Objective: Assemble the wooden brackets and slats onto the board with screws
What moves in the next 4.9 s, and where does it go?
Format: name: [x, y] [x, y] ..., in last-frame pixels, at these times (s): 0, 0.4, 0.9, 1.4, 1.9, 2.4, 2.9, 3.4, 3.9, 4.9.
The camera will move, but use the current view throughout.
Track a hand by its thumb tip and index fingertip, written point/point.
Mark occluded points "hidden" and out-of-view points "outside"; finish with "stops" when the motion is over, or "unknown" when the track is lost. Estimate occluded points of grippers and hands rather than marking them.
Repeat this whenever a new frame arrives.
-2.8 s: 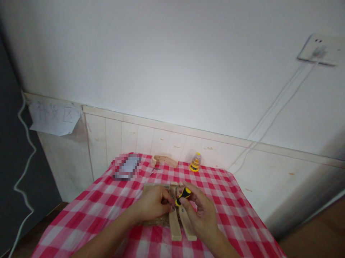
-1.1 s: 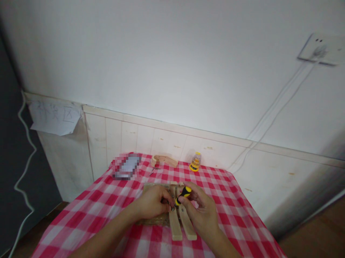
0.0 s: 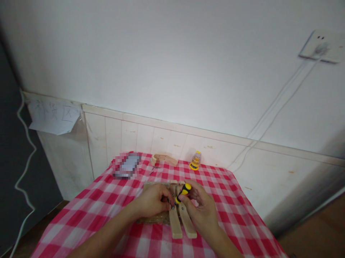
yellow and black screwdriver: [183, 193] [183, 193] [183, 193] [182, 193] [183, 193] [184, 195] [184, 194] [183, 195] [183, 194] [191, 183]
left hand: [168, 209]/[175, 207] [168, 208]/[175, 207] [168, 208]/[175, 208] [168, 208]/[174, 208] [169, 208]/[175, 208] [168, 208]/[175, 207] [168, 207]/[175, 207] [169, 208]/[175, 208] [168, 208]/[175, 208] [169, 201]/[170, 197]
right hand: [182, 194]/[183, 182] [181, 194]/[184, 182] [185, 193]/[184, 179] [184, 193]/[184, 180] [182, 194]/[184, 181] [185, 196]/[185, 184] [184, 193]/[185, 183] [183, 194]/[184, 183] [185, 194]/[185, 182] [192, 183]/[196, 173]

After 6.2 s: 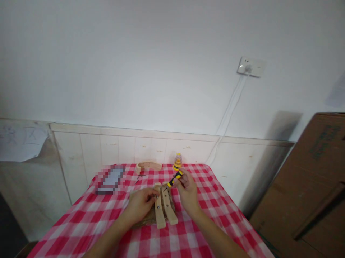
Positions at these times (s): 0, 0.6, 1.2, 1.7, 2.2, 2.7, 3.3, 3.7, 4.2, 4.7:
yellow and black screwdriver: [174, 180] [165, 181] [160, 182] stops
right hand: [174, 178]/[176, 169] [166, 181]/[163, 169] [161, 183]/[156, 171] [161, 183]/[157, 174] [162, 182]/[158, 174] [164, 183]/[159, 176] [164, 184]/[160, 178] [163, 185]/[160, 178] [160, 182]/[158, 177] [162, 183]/[154, 171]

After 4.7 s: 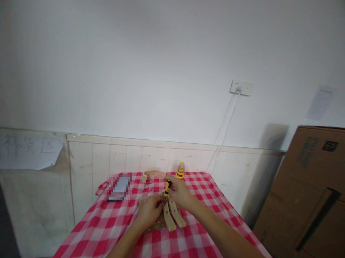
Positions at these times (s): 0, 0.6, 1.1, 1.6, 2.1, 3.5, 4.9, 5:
yellow and black screwdriver: [168, 188] [168, 188] [168, 189] [168, 190] [170, 188] [171, 196] stops
left hand: [163, 203]/[169, 202] [162, 203]/[168, 202] [162, 204]/[167, 204] [163, 203]/[167, 205] [162, 204]/[167, 203] [165, 210]/[169, 213] stops
right hand: [169, 190]/[162, 179] [168, 190]/[162, 179] [170, 189]/[166, 180] [170, 190]/[167, 180] [170, 190]/[169, 179] [170, 198]/[169, 186] stops

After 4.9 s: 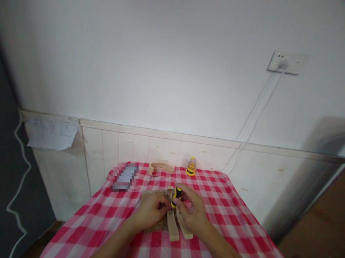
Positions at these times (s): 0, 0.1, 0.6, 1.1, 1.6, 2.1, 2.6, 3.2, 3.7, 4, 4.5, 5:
yellow and black screwdriver: [176, 197] [176, 196] [176, 195] [181, 187] [175, 188] [174, 188] [177, 189] [179, 193] [177, 195] [179, 195] [175, 198] [176, 197]
left hand: [169, 207]/[172, 212] [168, 207]/[171, 212] [165, 208]/[170, 209] [168, 204]/[169, 199] [167, 204]/[169, 203] [167, 204]/[168, 204] [167, 204]/[168, 202] [168, 211]/[174, 212] [167, 210]/[172, 214] stops
right hand: [176, 197]/[175, 185] [176, 197]/[175, 184] [177, 196]/[176, 182] [180, 190]/[183, 178] [177, 189]/[176, 177] [176, 190]/[175, 178] [177, 192]/[179, 179] [178, 195]/[180, 182] [179, 196]/[178, 185] [180, 195]/[179, 186] [176, 199]/[173, 186] [174, 199]/[174, 185]

